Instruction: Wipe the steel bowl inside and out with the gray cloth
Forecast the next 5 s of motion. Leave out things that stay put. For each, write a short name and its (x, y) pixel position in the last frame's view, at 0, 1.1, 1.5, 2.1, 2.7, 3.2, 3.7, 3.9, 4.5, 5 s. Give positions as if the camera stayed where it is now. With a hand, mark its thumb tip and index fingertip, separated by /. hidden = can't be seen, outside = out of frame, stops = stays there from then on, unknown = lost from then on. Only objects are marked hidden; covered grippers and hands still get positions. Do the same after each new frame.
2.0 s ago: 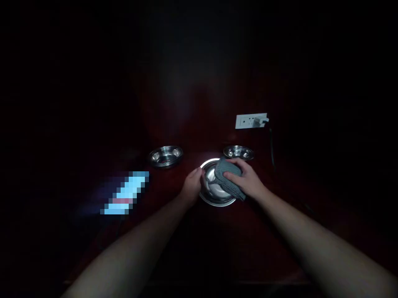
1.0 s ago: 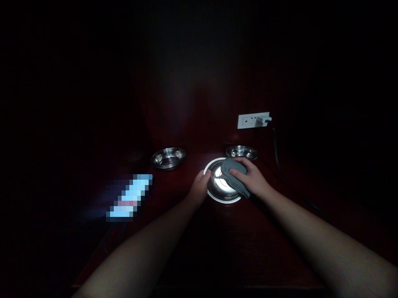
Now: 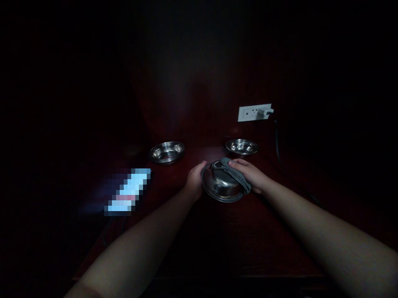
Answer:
steel bowl: (223, 181) (225, 185) (227, 174) (225, 175) (226, 182) (228, 185) (228, 177) (228, 176) (227, 180) (228, 184)
left hand: (207, 161)/(211, 165) (213, 163)/(215, 164) (219, 168)/(218, 163) (209, 164)/(212, 167) (210, 165)/(213, 168) (212, 166)/(217, 169) (210, 162)/(216, 165) (213, 165)/(216, 169) stops
right hand: (228, 162)/(227, 164) (227, 166)/(228, 167) (235, 155)/(234, 157) (232, 157)/(232, 160) (230, 162)/(230, 164) (231, 164)/(230, 165) (233, 157)/(233, 157) (234, 155)/(234, 157) (232, 161)/(233, 164) (231, 164)/(231, 165)

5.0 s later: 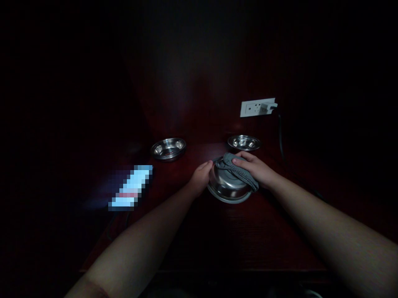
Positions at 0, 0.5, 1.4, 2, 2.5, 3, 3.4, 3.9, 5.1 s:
steel bowl: (229, 180) (230, 171) (228, 175) (227, 175) (227, 174) (227, 175) (228, 176) (227, 179) (229, 172)
right hand: (232, 161)/(233, 161) (237, 151)/(239, 154) (234, 156)/(234, 160) (233, 159)/(231, 159) (232, 159)/(230, 157) (235, 155)/(233, 158) (234, 158)/(231, 159) (232, 161)/(229, 160) (237, 154)/(234, 154)

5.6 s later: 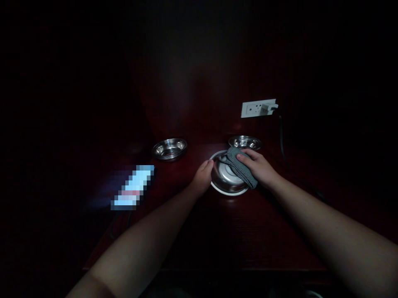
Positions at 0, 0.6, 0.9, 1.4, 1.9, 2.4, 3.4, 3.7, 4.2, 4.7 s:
right hand: (236, 156)/(234, 155) (234, 157)/(232, 157) (233, 160)/(231, 159) (232, 159)/(232, 157) (237, 152)/(236, 151) (235, 158)/(233, 154) (235, 157)/(237, 150) (238, 154)/(239, 149) (235, 157)/(234, 153) (235, 158)/(234, 154)

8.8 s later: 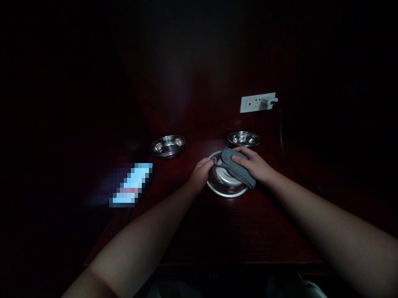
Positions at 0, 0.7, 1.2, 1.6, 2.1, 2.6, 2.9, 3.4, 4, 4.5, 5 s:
steel bowl: (227, 174) (226, 174) (226, 174) (226, 175) (226, 174) (226, 175) (226, 175) (226, 175) (225, 168) (225, 168) (224, 164)
right hand: (231, 157)/(229, 153) (230, 158)/(228, 155) (231, 158)/(228, 155) (230, 157)/(228, 155) (230, 157)/(228, 154) (230, 157)/(228, 154) (230, 157)/(228, 155) (230, 156)/(228, 153) (234, 151)/(232, 148) (232, 152)/(232, 147) (234, 150)/(234, 146)

